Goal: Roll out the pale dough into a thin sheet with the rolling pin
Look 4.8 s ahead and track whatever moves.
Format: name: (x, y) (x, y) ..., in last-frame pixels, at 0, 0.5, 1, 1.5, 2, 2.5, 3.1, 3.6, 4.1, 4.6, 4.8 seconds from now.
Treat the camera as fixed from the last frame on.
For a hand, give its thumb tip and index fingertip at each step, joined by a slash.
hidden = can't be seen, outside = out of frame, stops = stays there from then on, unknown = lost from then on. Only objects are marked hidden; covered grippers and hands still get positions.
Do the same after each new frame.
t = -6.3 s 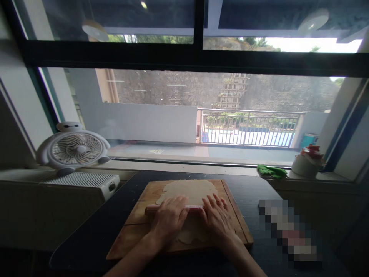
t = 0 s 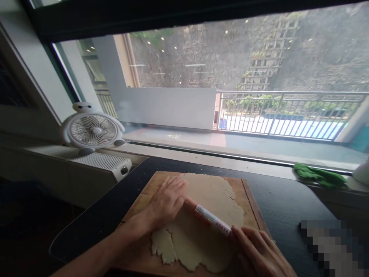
wooden rolling pin with red and white label: (206, 215) (219, 202) (213, 205) (203, 217) (213, 208) (207, 208) (200, 221) (194, 231) (197, 209) (193, 211) (194, 206)
left hand: (187, 195)/(192, 184) (218, 171)/(214, 170) (203, 188)/(204, 181) (191, 205)/(198, 195) (206, 182)/(204, 181) (196, 187)/(198, 183) (182, 209)/(186, 200) (171, 224)/(178, 204) (181, 190)/(184, 188) (175, 196)/(177, 197) (179, 193)/(179, 197)
right hand: (241, 250)/(230, 227) (241, 225)/(236, 211) (241, 229)/(238, 215) (238, 232)/(234, 220) (237, 231)/(233, 220) (236, 233)/(232, 224) (236, 235)/(229, 228) (204, 230)/(205, 222) (202, 200)/(204, 198) (197, 197)/(202, 197) (200, 191)/(204, 193)

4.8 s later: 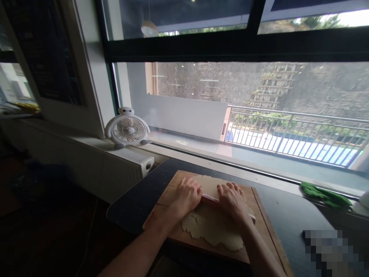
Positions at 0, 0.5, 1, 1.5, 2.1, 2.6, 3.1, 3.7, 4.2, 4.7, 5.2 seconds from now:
wooden rolling pin with red and white label: (213, 200) (211, 208) (207, 220) (213, 199) (214, 200) (212, 223) (231, 207) (231, 210) (228, 208) (242, 207) (230, 206)
left hand: (202, 187)/(201, 191) (200, 194)/(200, 189) (197, 214)/(199, 205) (209, 178)/(206, 181) (209, 184)/(207, 184) (198, 225)/(207, 209) (230, 168)/(228, 173) (230, 183)/(228, 178) (226, 185)/(227, 184) (250, 181)/(247, 181) (228, 181)/(228, 179)
right hand: (219, 188)/(221, 191) (217, 195)/(218, 198) (215, 225)/(215, 211) (224, 184)/(224, 188) (224, 189)/(224, 193) (239, 244)/(228, 221) (247, 238)/(245, 222) (247, 240)/(245, 221) (248, 245)/(239, 219) (262, 239)/(258, 222) (243, 238)/(241, 227)

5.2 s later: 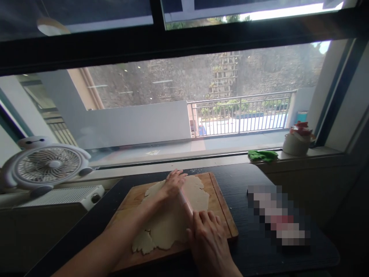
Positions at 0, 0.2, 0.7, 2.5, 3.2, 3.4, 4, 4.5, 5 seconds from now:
wooden rolling pin with red and white label: (186, 203) (198, 203) (185, 203) (203, 196) (198, 197) (203, 193) (195, 197) (170, 202) (159, 228)
pale dough sheet: (171, 212) (173, 212) (171, 212) (172, 211) (173, 213) (172, 212) (171, 212) (169, 212) (160, 216)
left hand: (184, 179)/(187, 176) (205, 172)/(205, 171) (183, 180)/(185, 177) unknown
right hand: (193, 229)/(191, 220) (205, 223)/(203, 215) (195, 229)/(194, 221) (215, 212)/(214, 207) (212, 213)/(210, 206) (217, 210)/(216, 202) (214, 215)/(211, 206) (186, 199)/(187, 204) (184, 207)/(185, 213)

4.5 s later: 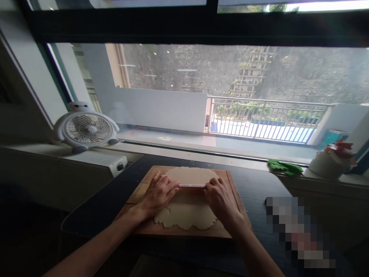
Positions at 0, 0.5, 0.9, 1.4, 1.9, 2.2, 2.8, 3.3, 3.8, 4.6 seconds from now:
wooden rolling pin with red and white label: (190, 188) (180, 208) (189, 202) (187, 196) (186, 210) (187, 207) (187, 202) (189, 202) (186, 215) (187, 202)
pale dough sheet: (189, 196) (181, 198) (186, 196) (188, 197) (183, 199) (183, 197) stops
left hand: (177, 189)/(182, 183) (165, 208)/(175, 199) (176, 201)/(181, 194) (181, 191)/(184, 191) (182, 209)/(186, 200) (185, 206)/(189, 199) (188, 203)/(191, 196) (187, 194)/(188, 195) (182, 219)/(186, 205) (178, 197)/(180, 192)
right hand: (207, 189)/(206, 194) (205, 196)/(204, 202) (201, 188)/(203, 180) (199, 179)/(201, 182) (200, 197)/(202, 193) (201, 194)/(202, 189) (201, 188)/(202, 186) (202, 190)/(205, 186) (201, 217)/(206, 200) (201, 197)/(207, 187)

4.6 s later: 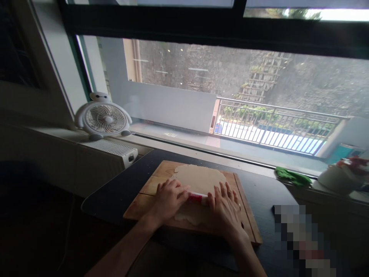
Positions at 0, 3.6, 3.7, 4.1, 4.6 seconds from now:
wooden rolling pin with red and white label: (197, 198) (177, 199) (175, 195) (170, 184) (210, 191)
pale dough sheet: (197, 192) (185, 188) (186, 188) (185, 190) (197, 194)
left hand: (190, 192)/(191, 187) (154, 202)/(161, 195) (154, 198)/(160, 191) (153, 190)/(160, 180) (215, 163)/(211, 168)
right hand: (212, 195)/(216, 186) (203, 197)/(200, 177) (203, 193)/(201, 175) (187, 168)/(187, 163) (222, 211)/(219, 206)

